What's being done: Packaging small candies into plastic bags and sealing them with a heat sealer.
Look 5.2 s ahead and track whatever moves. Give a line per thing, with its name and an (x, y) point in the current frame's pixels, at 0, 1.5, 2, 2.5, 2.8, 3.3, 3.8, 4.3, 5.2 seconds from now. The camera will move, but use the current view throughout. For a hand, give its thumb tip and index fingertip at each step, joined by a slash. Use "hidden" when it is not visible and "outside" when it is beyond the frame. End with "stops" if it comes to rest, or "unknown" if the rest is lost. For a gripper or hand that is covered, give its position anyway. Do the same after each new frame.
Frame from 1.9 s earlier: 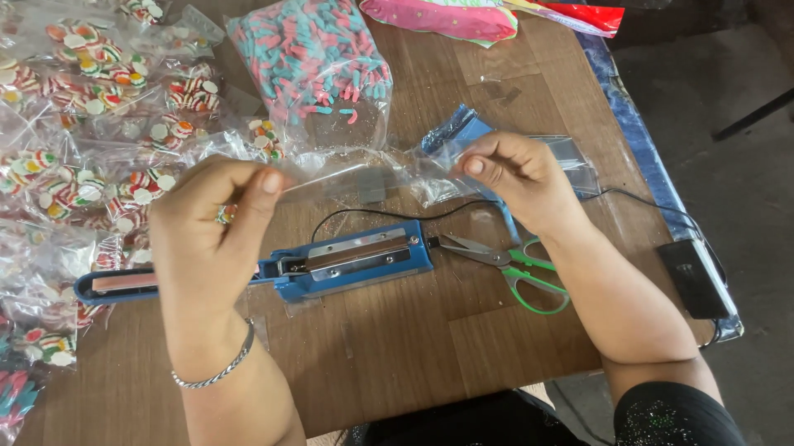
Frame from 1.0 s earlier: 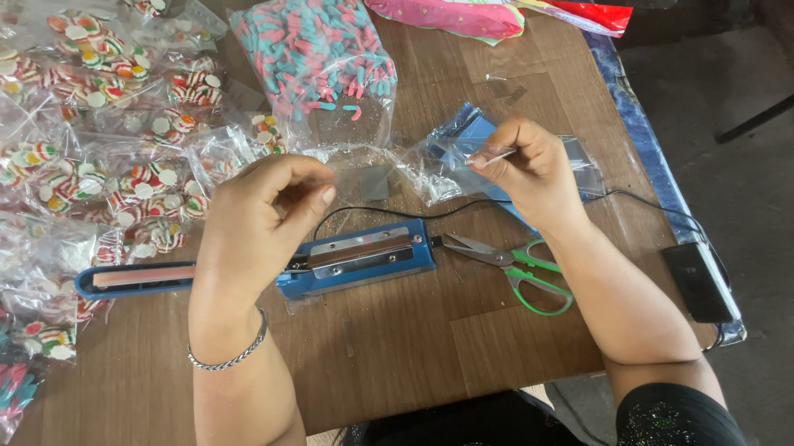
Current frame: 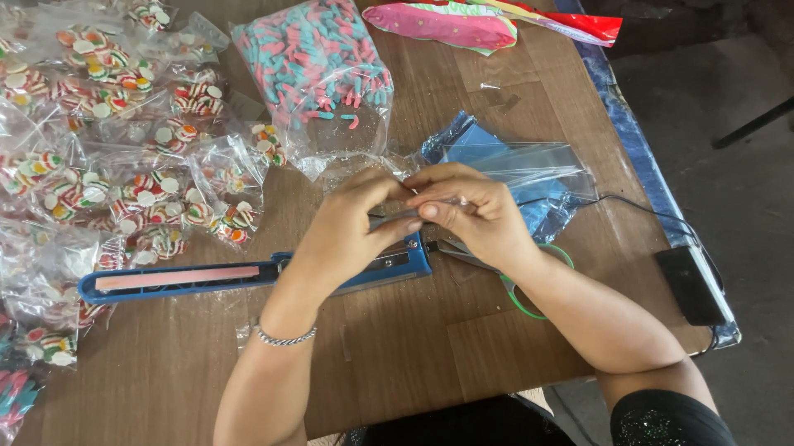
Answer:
small clear plastic bag: (419, 211) (369, 240) (379, 229) (389, 236) (393, 233) (394, 234) (399, 224) (402, 230) (441, 183)
left hand: (419, 218)/(411, 195) (366, 258)/(364, 251) (372, 243)/(371, 248) (351, 238)/(360, 237) (362, 242)/(363, 242) (374, 231)/(368, 239) (360, 245)/(375, 227) (321, 230)/(334, 202) (350, 119)/(358, 117)
right hand: (416, 210)/(412, 205) (360, 249)/(361, 254) (377, 247)/(371, 244) (394, 265)/(370, 224) (385, 267)/(369, 235) (381, 260)/(364, 236) (393, 245)/(379, 236) (393, 249)/(386, 245) (427, 194)/(421, 191)

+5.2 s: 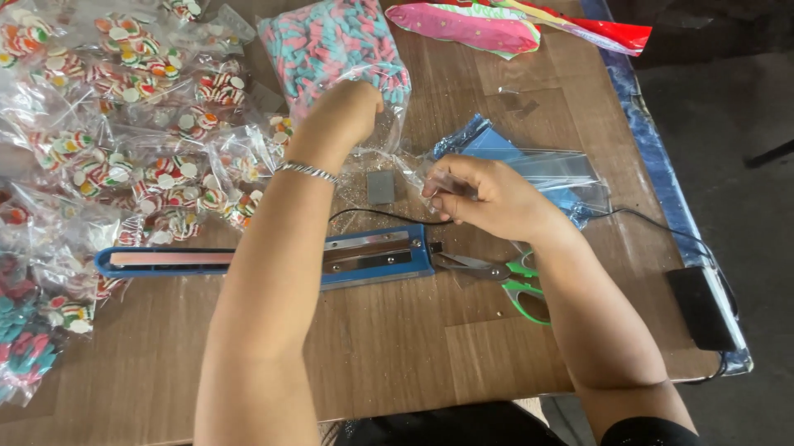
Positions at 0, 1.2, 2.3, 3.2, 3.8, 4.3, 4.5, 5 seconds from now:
small clear plastic bag: (447, 188) (461, 176) (460, 181) (459, 183) stops
left hand: (365, 118)/(374, 117) (371, 129)/(361, 123) (330, 119)/(333, 119) (346, 127)/(349, 129) (335, 122)/(335, 120) (333, 122)/(329, 123) (332, 121)/(333, 125) (349, 116)/(348, 115)
right hand: (432, 199)/(426, 196) (445, 188)/(436, 184) (446, 192)/(439, 187) (444, 193)/(435, 189) (442, 197)/(430, 192) stops

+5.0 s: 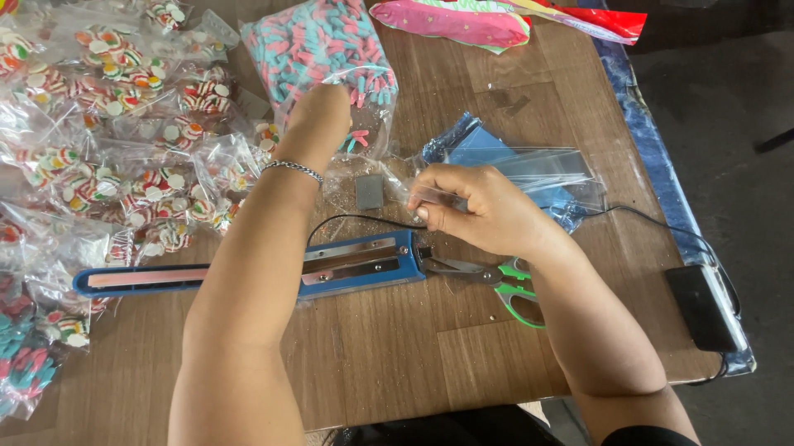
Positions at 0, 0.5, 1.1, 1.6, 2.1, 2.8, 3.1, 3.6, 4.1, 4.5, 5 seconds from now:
left hand: (334, 120)/(334, 119) (346, 128)/(352, 127) (348, 137)/(348, 132) (344, 139)/(338, 128) (351, 142)/(344, 129) (334, 125)/(347, 115) (318, 121)/(337, 123) (356, 123)/(335, 118) (346, 140)/(347, 137) (351, 146)/(348, 136) (344, 145)/(342, 135)

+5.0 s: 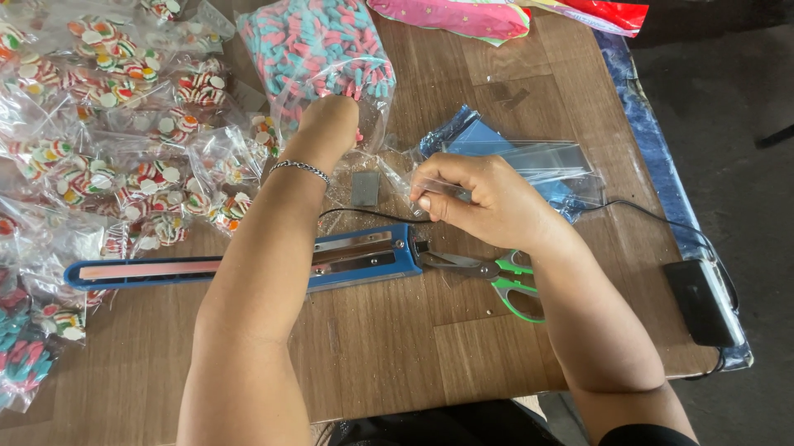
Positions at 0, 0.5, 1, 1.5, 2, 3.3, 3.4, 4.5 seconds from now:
small clear plastic bag: (438, 190) (439, 189) (423, 196) (392, 227) (364, 234) (373, 226) (373, 223) (376, 218)
small bunch of pink and blue gummy candies: hidden hidden (357, 107) (324, 210) (298, 216) (308, 227) (314, 227) (319, 225)
left hand: (342, 138)/(340, 128) (348, 142)/(346, 134) (365, 114)/(358, 113) (322, 208)/(320, 190) (298, 213)/(297, 200) (311, 226)/(303, 212) (317, 224)/(308, 211) (325, 221)/(311, 216)
right hand: (421, 197)/(410, 197) (421, 197)/(412, 198) (410, 205)/(407, 207) (377, 242)/(364, 235) (363, 238)/(347, 247) (355, 248)/(365, 235) (358, 244)/(367, 232) (360, 231)/(374, 222)

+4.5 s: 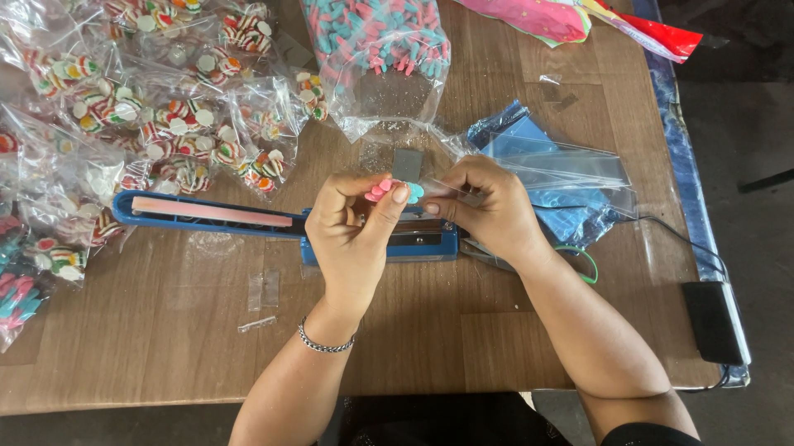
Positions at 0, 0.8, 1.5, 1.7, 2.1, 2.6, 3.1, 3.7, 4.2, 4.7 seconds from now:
small clear plastic bag: (442, 195) (442, 195) (431, 202) (426, 201) (424, 208) (422, 206) (424, 208) (423, 212) stops
small bunch of pink and blue gummy candies: (396, 191) (406, 191) (407, 189) (401, 192) (403, 204) (403, 202) (403, 205) (403, 208) stops
left hand: (404, 188)/(388, 180) (421, 194)/(406, 180) (403, 191)/(403, 173) (399, 192)/(398, 174) (401, 196)/(403, 181) (399, 197)/(401, 184) (348, 192)/(350, 177) (367, 199)/(372, 183) (379, 216)/(386, 201) (387, 208)/(386, 202)
right hand: (422, 205)/(439, 199) (421, 207)/(436, 198) (407, 223)/(411, 204) (416, 222)/(415, 197) (412, 228)/(408, 201) (413, 223)/(403, 208) (423, 217)/(412, 205) (423, 223)/(412, 211) stops

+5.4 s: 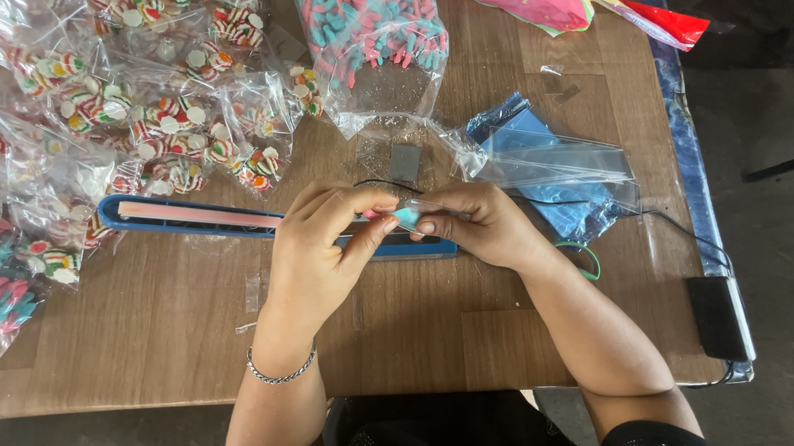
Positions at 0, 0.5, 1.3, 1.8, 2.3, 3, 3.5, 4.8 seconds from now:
small clear plastic bag: (413, 214) (414, 213) (410, 218) (407, 219) (410, 218) (409, 219) (412, 213) (507, 171)
small bunch of pink and blue gummy candies: (397, 216) (398, 215) (395, 222) (395, 224) (396, 220) (401, 220) (401, 213) (489, 166)
left hand: (392, 213)/(396, 202) (400, 216)/(383, 188) (367, 197)/(394, 182) (373, 211)/(378, 203) (381, 209)/(386, 201) (393, 212)/(398, 201) (396, 219)/(392, 177) (369, 140)/(381, 129)
right hand: (414, 231)/(402, 217) (415, 229)/(404, 221) (416, 233)/(403, 219) (417, 234)/(405, 217) (414, 235)/(402, 216) (405, 236)/(392, 217) (417, 227)/(403, 218) (499, 187)/(479, 161)

